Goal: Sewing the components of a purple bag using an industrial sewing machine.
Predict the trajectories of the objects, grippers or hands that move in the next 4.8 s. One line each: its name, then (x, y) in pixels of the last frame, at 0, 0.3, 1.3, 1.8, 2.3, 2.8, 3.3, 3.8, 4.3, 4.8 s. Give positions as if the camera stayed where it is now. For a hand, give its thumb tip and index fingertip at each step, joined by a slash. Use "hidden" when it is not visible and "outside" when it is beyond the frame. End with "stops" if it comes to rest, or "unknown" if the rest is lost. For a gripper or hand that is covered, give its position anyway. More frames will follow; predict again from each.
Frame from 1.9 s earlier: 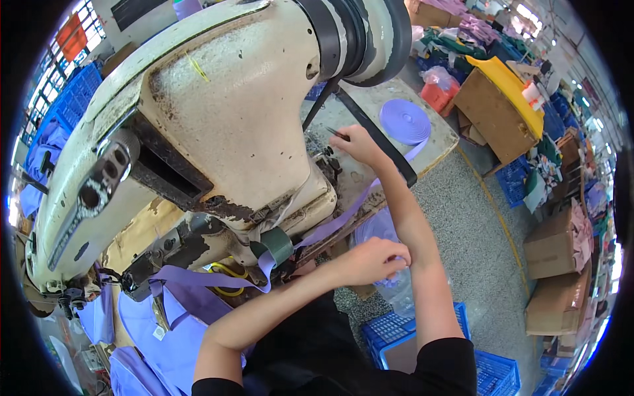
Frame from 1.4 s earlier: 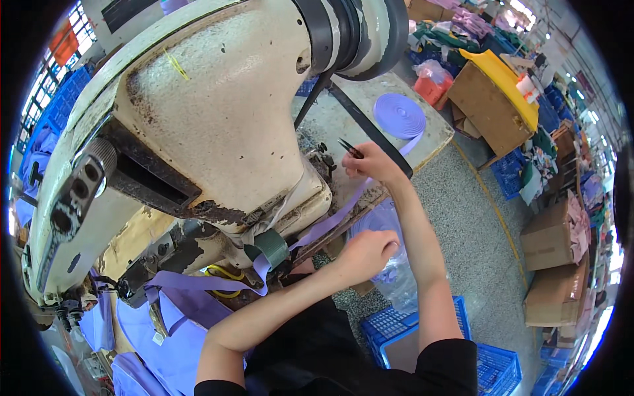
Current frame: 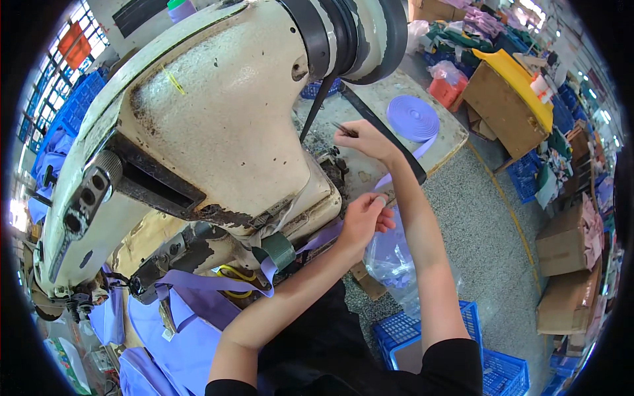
black thread snips: (346, 131) (345, 134) (364, 148) (353, 152) hidden hidden hidden hidden hidden hidden
small bobbin of purple thread: (381, 198) (380, 192) (373, 189) (416, 253) (327, 342) (260, 370) (200, 384) (136, 287) (144, 279) (138, 284)
left hand: (383, 203)/(388, 201) (382, 193)/(387, 190) (377, 190)/(380, 190) (414, 257)/(414, 258) (319, 344)/(325, 341) (266, 381)/(274, 376) (203, 381)/(204, 376) (143, 294)/(138, 285) (148, 290)/(144, 273) (142, 294)/(148, 286)
right hand: (341, 150)/(347, 151) (345, 143)/(347, 146) (363, 160)/(358, 151) (345, 163)/(347, 148) (344, 182)/(344, 180) (262, 369)/(262, 364) (221, 375)/(221, 373) (149, 286)/(144, 279) (165, 293)/(166, 288) (167, 374)/(159, 360)

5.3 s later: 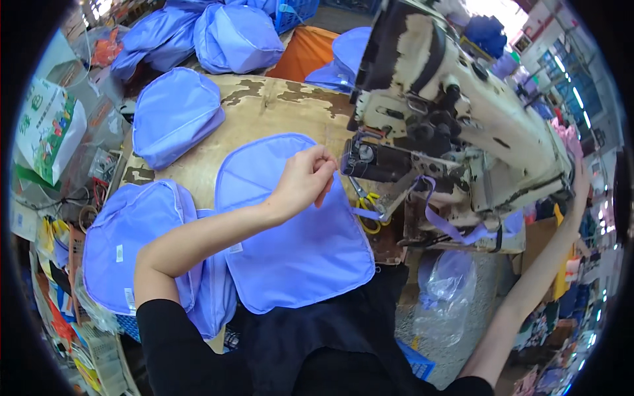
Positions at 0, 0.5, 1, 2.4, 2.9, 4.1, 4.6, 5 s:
sewing machine handwheel: (572, 163) (571, 174) (569, 179) stops
left hand: (332, 164)/(333, 171) (335, 179)/(336, 185) (333, 211)/(341, 208) (361, 235)/(366, 241) (353, 170)/(355, 178) (329, 151)/(330, 160) (304, 141)/(309, 142) (331, 154)/(335, 147)
right hand: (571, 158)/(569, 152) (574, 181)/(571, 170) (494, 201)/(495, 193) (368, 161)/(371, 157) (355, 200)/(356, 197) (372, 181)/(369, 165) (378, 184)/(376, 167) (386, 182)/(387, 165)

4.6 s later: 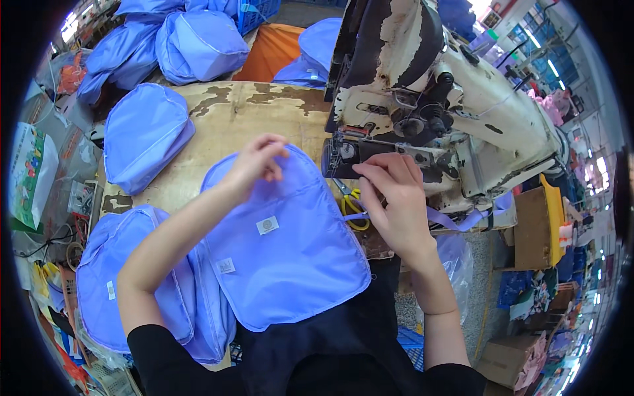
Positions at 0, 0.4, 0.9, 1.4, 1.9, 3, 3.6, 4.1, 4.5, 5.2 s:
purple bag with white labels: (285, 240) (285, 240) (285, 240) (285, 240) (270, 237) (192, 198) (220, 181) (209, 123) (207, 133) (235, 164)
purple binding tape: (451, 223) (451, 223) (451, 223) (451, 223) (451, 223) (451, 223) (430, 169) (417, 153) (436, 184) (427, 211)
metal swing-out binding guide: hidden hidden hidden (401, 188) (394, 181) (356, 156) (367, 155) stops
left hand: (280, 145)/(285, 146) (310, 156)/(313, 148) (298, 170)/(307, 178) (227, 174)/(226, 153) (206, 230)/(192, 224) (97, 165)/(104, 147) (136, 100)/(150, 88) (167, 65)/(172, 48) (153, 64)/(165, 49) (176, 89)/(184, 67)
right hand: (364, 184)/(360, 166) (372, 181)/(371, 162) (361, 180)/(368, 157) (365, 228)/(370, 208) (367, 210)/(367, 200) (350, 165)/(363, 142) (441, 180)/(444, 181) (419, 165)/(422, 165) (451, 200)/(451, 202) (361, 193)/(361, 199)

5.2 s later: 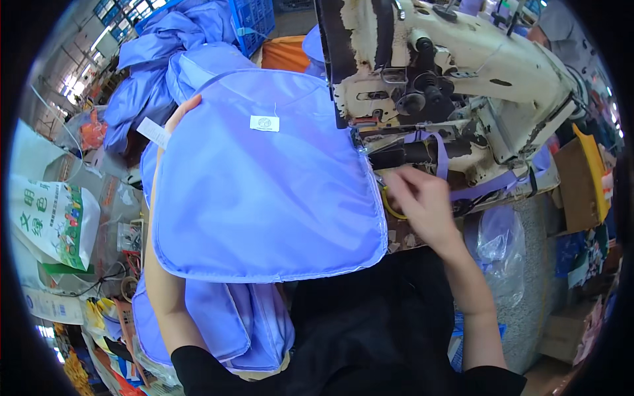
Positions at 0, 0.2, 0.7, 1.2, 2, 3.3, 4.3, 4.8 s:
purple bag with white labels: (267, 178) (272, 179) (272, 167) (283, 181) (344, 174) stops
purple binding tape: (466, 193) (466, 193) (466, 193) (466, 193) (466, 193) (466, 193) (500, 188) (504, 187)
left hand: (197, 123)/(198, 102) (191, 125)/(192, 102) (184, 112)/(189, 90) (188, 145)/(203, 141) (261, 292)/(253, 289) (347, 302)/(350, 288) (311, 223)/(307, 217) (307, 219)/(298, 216)
right hand: (392, 181)/(394, 187) (359, 172)/(365, 184) (360, 162)/(361, 174) (373, 174)/(367, 173) (441, 253)/(440, 246) (406, 279)/(403, 277) (527, 173)/(523, 172) (510, 161)/(508, 164)

